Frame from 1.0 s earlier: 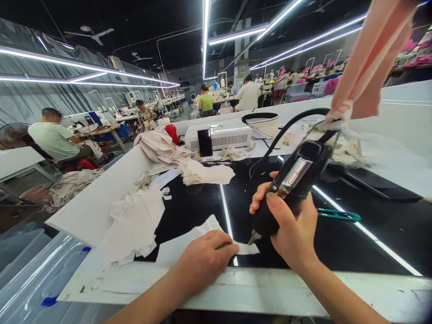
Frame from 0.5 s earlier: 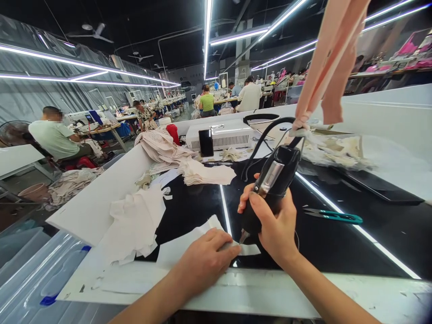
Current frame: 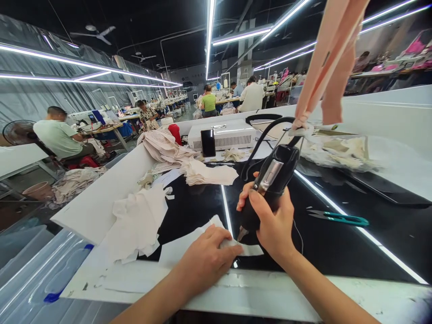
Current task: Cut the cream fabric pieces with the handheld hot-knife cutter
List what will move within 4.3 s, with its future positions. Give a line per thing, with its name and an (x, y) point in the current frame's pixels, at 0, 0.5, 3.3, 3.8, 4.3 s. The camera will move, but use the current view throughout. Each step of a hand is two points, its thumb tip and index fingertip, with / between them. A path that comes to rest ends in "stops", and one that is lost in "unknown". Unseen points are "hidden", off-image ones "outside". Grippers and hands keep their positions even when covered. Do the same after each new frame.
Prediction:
black handheld hot-knife cutter: (271, 183) (267, 181) (303, 152) stops
cream fabric piece: (199, 237) (198, 236) (241, 282) (207, 221) (209, 172)
left hand: (231, 250)/(242, 250) (231, 251)/(243, 248) (261, 270)/(239, 232) (199, 191)/(199, 189) (198, 153)/(197, 153)

